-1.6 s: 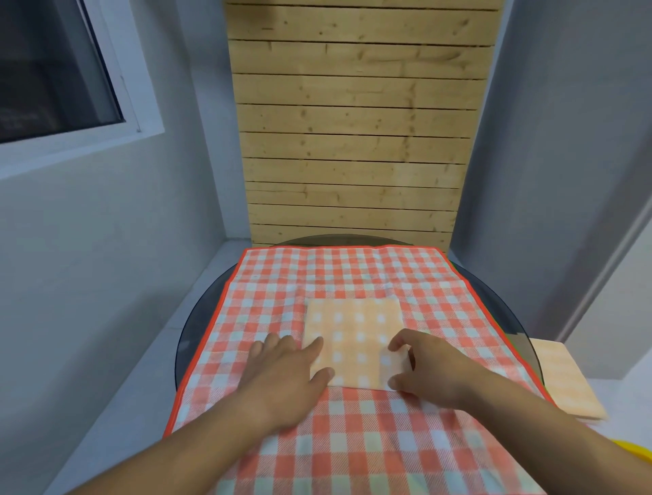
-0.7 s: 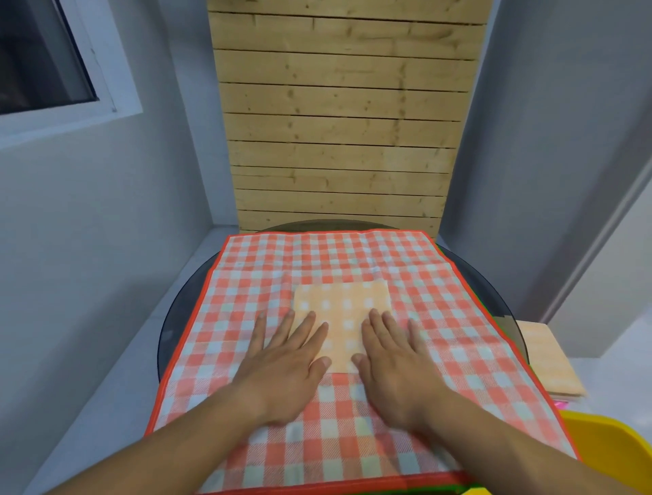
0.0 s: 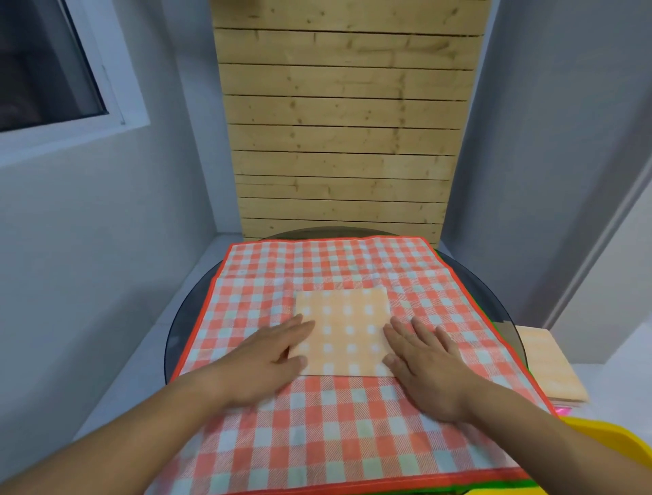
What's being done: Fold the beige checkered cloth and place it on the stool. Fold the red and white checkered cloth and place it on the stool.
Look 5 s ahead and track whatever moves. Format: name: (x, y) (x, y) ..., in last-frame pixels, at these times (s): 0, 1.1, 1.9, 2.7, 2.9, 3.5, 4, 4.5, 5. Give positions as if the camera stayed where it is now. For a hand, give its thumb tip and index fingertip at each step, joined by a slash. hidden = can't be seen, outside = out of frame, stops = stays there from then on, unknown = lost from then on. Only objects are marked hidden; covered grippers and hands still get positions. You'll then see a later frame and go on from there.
beige checkered cloth: (343, 331) (397, 318) (644, 361) (526, 355) (528, 355) (543, 355) (547, 351) stops
left hand: (308, 353)/(318, 317) (360, 330)/(349, 292) outside/(604, 340) (532, 371)/(502, 343) (530, 371)/(503, 342) (556, 387)/(521, 353) (641, 379)/(593, 350) (343, 448)/(339, 422) outside/(321, 428)
right hand: (386, 348)/(381, 321) (458, 331)/(447, 313) outside (568, 362)/(559, 349) (568, 364)/(561, 351) (584, 358)/(582, 344) outside (412, 449)/(403, 424) outside/(377, 466)

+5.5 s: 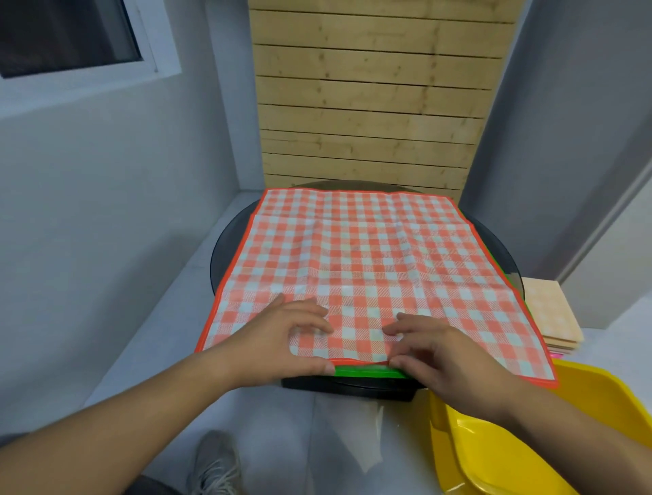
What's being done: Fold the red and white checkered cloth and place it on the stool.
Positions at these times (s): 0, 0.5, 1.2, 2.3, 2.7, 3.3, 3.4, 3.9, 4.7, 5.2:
red and white checkered cloth: (365, 265) (368, 261) (374, 253) (359, 257) (360, 255) (364, 248) (363, 247) (362, 245) (340, 247) (348, 251)
left hand: (336, 369)/(336, 330) (327, 349)/(328, 335) (326, 200)/(313, 209) (326, 214)/(327, 208) (359, 255)/(355, 232) (358, 263)/(350, 236) (344, 264)/(335, 237) (296, 252)/(292, 225) (360, 256)/(356, 233) (356, 244)/(348, 226)
right hand: (391, 360)/(384, 360) (398, 325)/(393, 331) (417, 200)/(419, 208) (392, 222)/(397, 226) (392, 221)/(397, 225) (363, 262)/(371, 240) (364, 263)/(371, 240) (362, 265)/(370, 241) (437, 257)/(451, 237) (415, 217)/(418, 217)

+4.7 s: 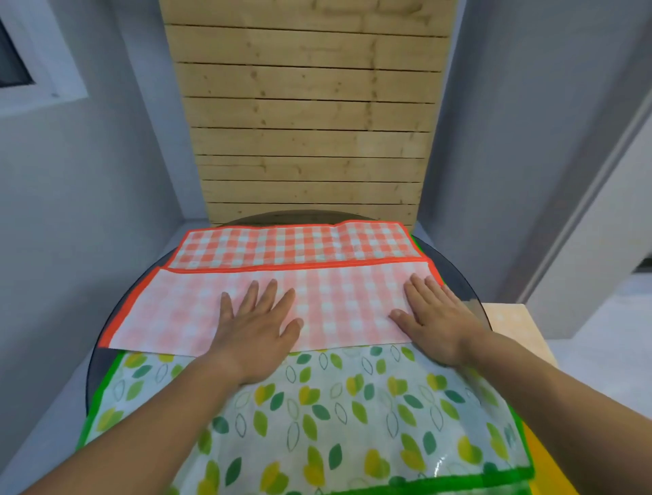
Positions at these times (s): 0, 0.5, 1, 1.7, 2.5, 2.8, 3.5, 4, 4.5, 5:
red and white checkered cloth: (290, 286) (294, 284) (293, 289) (298, 280) (299, 303) (300, 303) (304, 308) (304, 314) (304, 314) (298, 336)
left hand: (299, 317)/(294, 285) (293, 301)/(284, 275) (293, 301)/(283, 268) (289, 297)/(282, 271) (279, 343)/(285, 297) (277, 331)/(283, 291) (278, 343)/(292, 307) (276, 348)/(292, 315) (275, 347)/(290, 318) (283, 364)/(283, 314)
right hand: (392, 309)/(407, 278) (362, 259)/(367, 257) (318, 226)/(329, 233) (323, 193)/(323, 201) (334, 330)/(334, 335) (334, 327)/(331, 323) (340, 346)/(342, 348) (336, 359)/(336, 354) (327, 347)/(322, 346) (339, 361)/(336, 358)

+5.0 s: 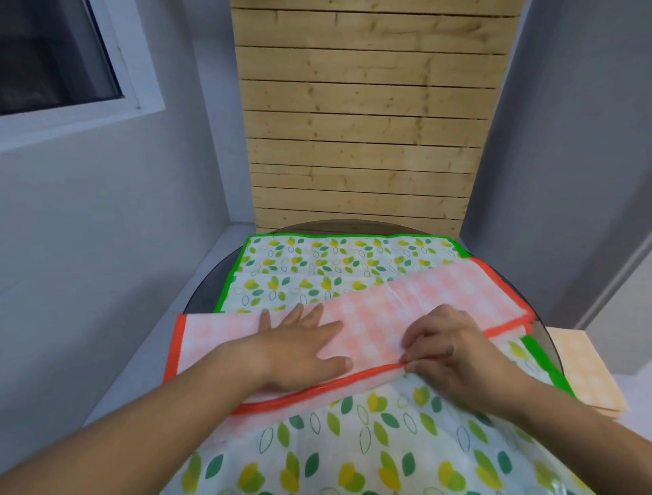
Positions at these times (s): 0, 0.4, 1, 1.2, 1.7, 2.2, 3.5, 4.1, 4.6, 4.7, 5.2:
red and white checkered cloth: (362, 339) (359, 336) (358, 330) (353, 333) (357, 335) (347, 337) (338, 351) (377, 322) stops
left hand: (349, 364)/(344, 317) (378, 382)/(354, 328) (398, 381)/(374, 322) (397, 381)/(374, 322) (383, 358)/(342, 309) (363, 353)/(326, 309) (302, 359)/(308, 333) (346, 348)/(338, 328) (332, 335)/(346, 329) (336, 334)/(348, 331) (342, 335)/(351, 313)
right hand: (403, 366)/(399, 364) (421, 335)/(409, 333) (405, 337)/(406, 299) (422, 308)/(430, 281) (353, 304)/(344, 280) (374, 276)/(372, 258) (387, 339)/(391, 329) (409, 298)/(409, 291) (351, 425)/(337, 374) (348, 425)/(328, 361) outside/(317, 431)

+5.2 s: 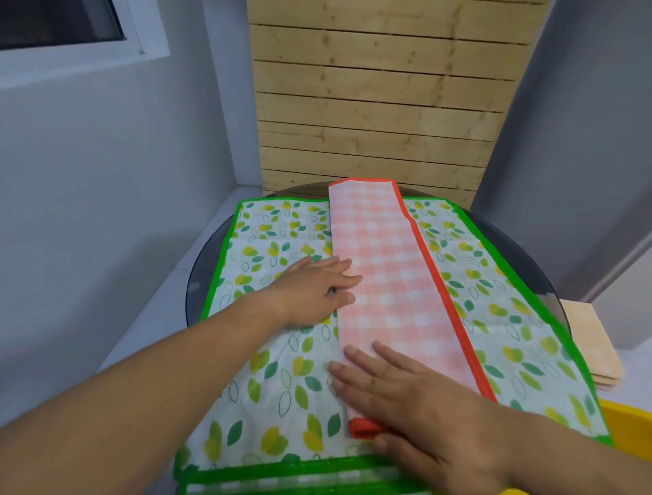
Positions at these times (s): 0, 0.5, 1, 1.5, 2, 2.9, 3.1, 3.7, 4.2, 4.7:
red and white checkered cloth: (387, 281) (389, 282) (396, 290) (400, 293) (401, 291) (381, 279) (383, 285) (400, 267) (378, 257) (379, 258)
left hand: (352, 292)/(362, 272) (367, 322)/(364, 275) (402, 444)/(386, 400) (401, 441)/(393, 413) (386, 408)/(389, 413) (352, 329)/(349, 352) (354, 335)/(343, 356) (363, 298)/(359, 267) (347, 292)/(323, 261) (343, 287)/(345, 281)
right hand: (369, 434)/(329, 375) (404, 428)/(371, 374) (446, 442)/(449, 428) (440, 449)/(442, 428) (446, 440)/(445, 410) (426, 354)/(409, 351) (425, 395)/(403, 351) (434, 310)/(424, 333) (427, 290)/(431, 276) (429, 301)/(418, 301)

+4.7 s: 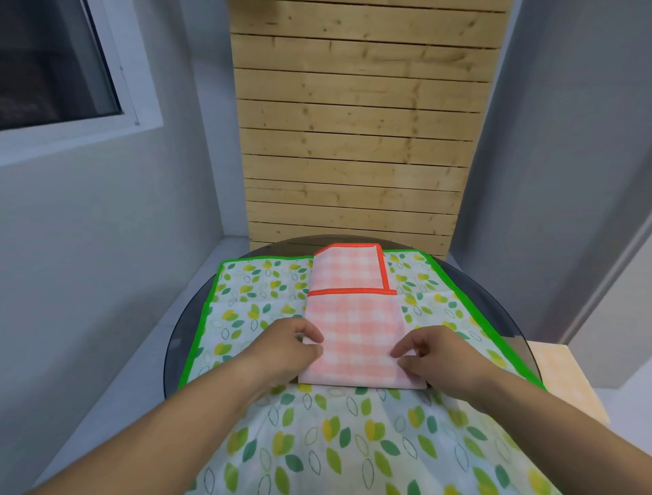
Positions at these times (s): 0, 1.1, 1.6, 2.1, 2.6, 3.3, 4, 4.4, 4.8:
red and white checkered cloth: (354, 314) (351, 322) (353, 322) (353, 321) (351, 321) (355, 320) (357, 326) (362, 314) (364, 302)
left hand: (321, 344)/(323, 338) (331, 372)/(321, 363) (338, 380)/(330, 336) (320, 382)/(328, 341) (323, 388)/(332, 349) (322, 403)/(325, 382) (310, 356)/(311, 360) (323, 312)/(321, 298) (321, 332)/(324, 326)
right hand: (404, 355)/(393, 356) (393, 387)/(397, 375) (370, 379)/(399, 369) (410, 379)/(413, 337) (384, 398)/(376, 366) (402, 388)/(396, 383) (422, 367)/(388, 358) (407, 347)/(388, 337) (405, 328)/(411, 347)

